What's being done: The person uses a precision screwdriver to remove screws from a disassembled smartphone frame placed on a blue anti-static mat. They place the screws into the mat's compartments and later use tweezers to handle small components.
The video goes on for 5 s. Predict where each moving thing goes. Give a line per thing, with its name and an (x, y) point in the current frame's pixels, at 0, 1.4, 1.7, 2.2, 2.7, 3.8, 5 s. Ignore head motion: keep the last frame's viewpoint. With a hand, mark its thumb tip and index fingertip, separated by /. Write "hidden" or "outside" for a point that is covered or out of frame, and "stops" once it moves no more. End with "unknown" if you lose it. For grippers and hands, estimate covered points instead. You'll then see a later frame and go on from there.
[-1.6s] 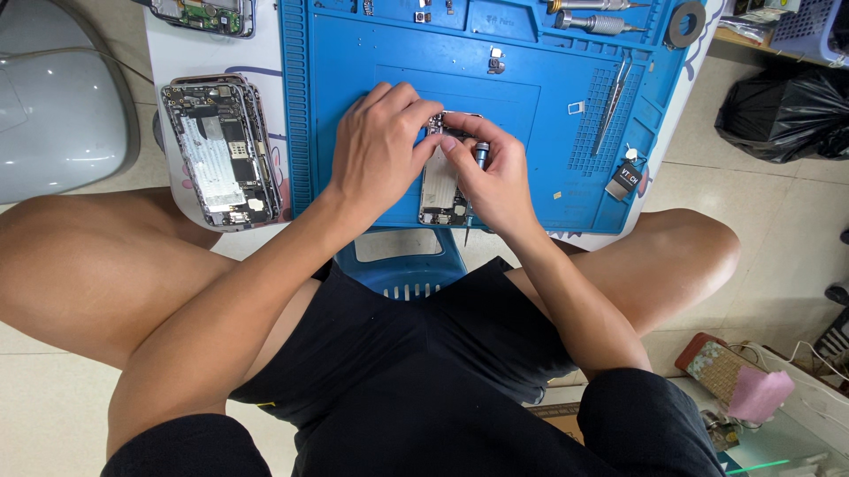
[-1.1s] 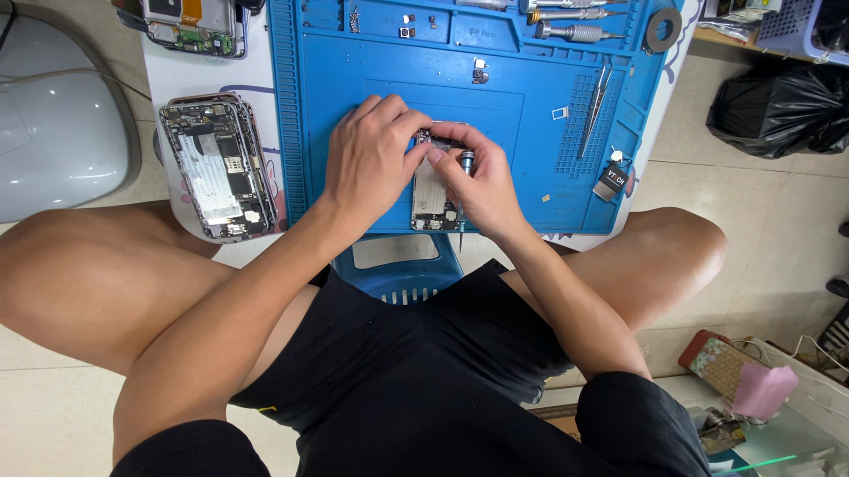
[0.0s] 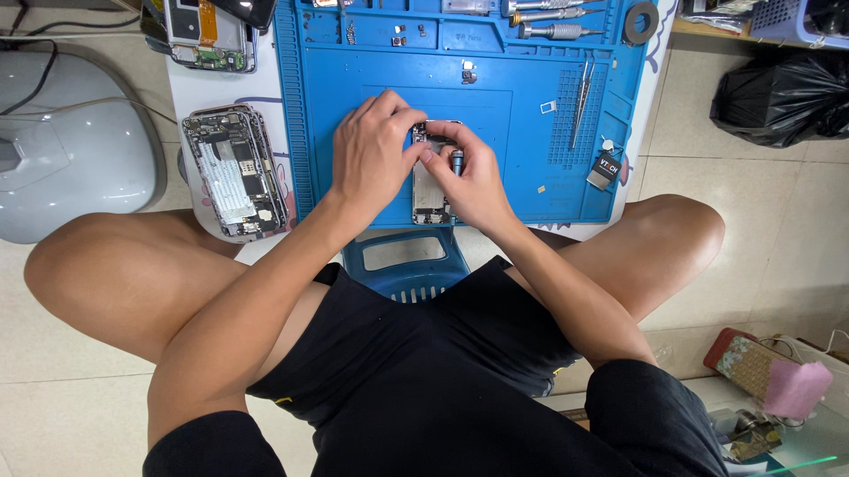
teal precision screwdriver: (456, 167) (552, 135) (567, 111) (680, 71) (627, 84) (608, 89) (608, 89)
curved metal tweezers: (581, 103) (581, 103) (581, 103) (581, 103) (581, 103) (416, 115) (416, 117)
small black phone camera module: (418, 133) (381, 75) (369, 67) (376, 69) (377, 75) (376, 100) (383, 113)
left hand: (427, 147)/(421, 116) (392, 81)/(384, 68) (381, 75)/(372, 58) (386, 76)/(376, 60) (385, 82)/(378, 68) (382, 109)/(381, 88) (385, 123)/(386, 105)
right hand: (425, 150)/(425, 126) (556, 97)/(520, 102) (595, 62)/(572, 49) (690, 61)/(689, 72) (625, 97)/(644, 90) (424, 117)/(419, 110) (418, 118)/(416, 112)

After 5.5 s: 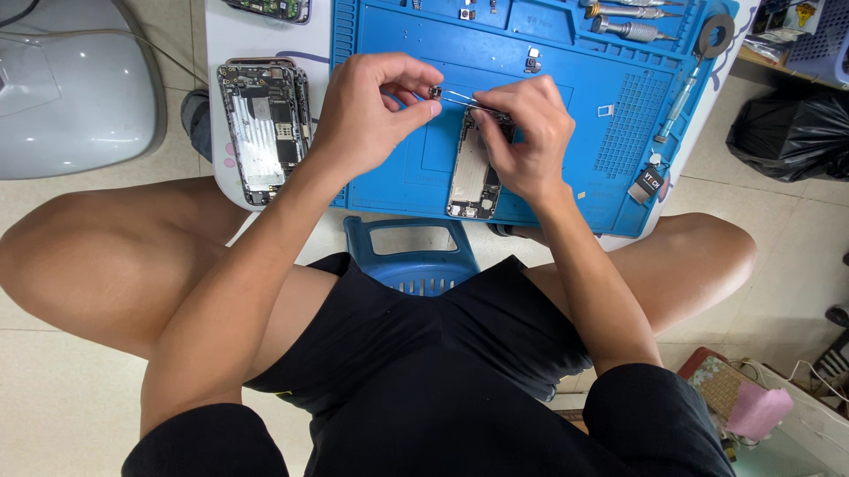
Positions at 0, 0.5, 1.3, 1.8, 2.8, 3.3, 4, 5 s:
curved metal tweezers: (483, 106) (485, 98) (464, 53) (461, 53) (458, 52) (470, 63) stops
small black phone camera module: (435, 91) (440, 83) (420, 33) stops
left hand: (440, 103)/(443, 84) (441, 98)/(433, 56) (408, 94)/(392, 56) (408, 95)/(392, 57) (406, 92)/(390, 67) (406, 91)/(391, 66) (400, 90)/(389, 70) (382, 83)/(388, 72)
right hand: (476, 104)/(476, 100) (479, 97)/(480, 92) (467, 49)/(462, 46) (465, 49)/(458, 44) (461, 51)/(457, 44) (473, 63)/(469, 60) stops

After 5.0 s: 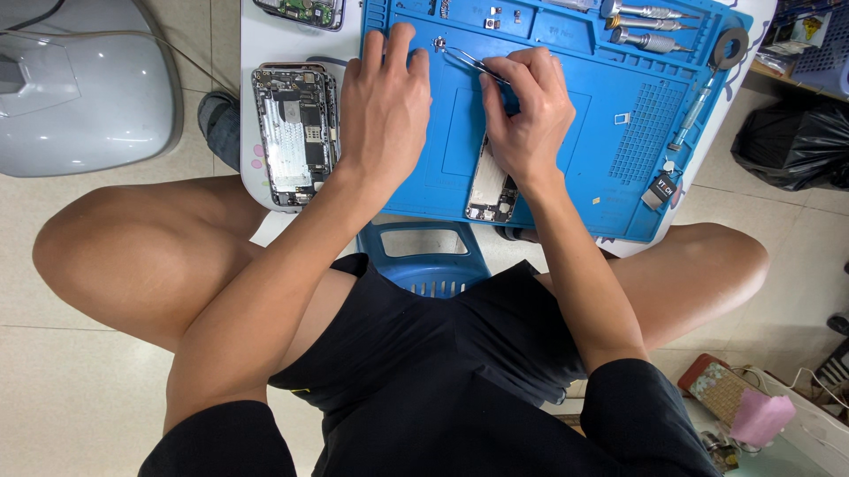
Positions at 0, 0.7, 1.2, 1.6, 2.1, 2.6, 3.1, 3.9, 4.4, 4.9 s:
curved metal tweezers: (486, 70) (486, 73) (497, 70) (489, 65) (488, 67) (488, 67) (489, 67) (529, 56) (641, 102) (603, 101)
left hand: (403, 88)/(411, 78) (402, 92)/(412, 74) (402, 91)/(412, 75) (402, 90)/(412, 74) (404, 93)/(413, 72) (404, 94)/(413, 71) (404, 91)/(414, 71) (402, 98)/(413, 72) (466, 101)/(454, 84) (505, 95)/(513, 70)
right hand: (490, 70)/(486, 64) (488, 73)/(484, 70) (495, 70)/(493, 67) (486, 61)/(482, 56) (486, 61)/(482, 56) (484, 62)/(480, 57) (486, 63)/(480, 60) (525, 57)/(526, 49) (640, 105)/(635, 89) (599, 100)/(595, 95)

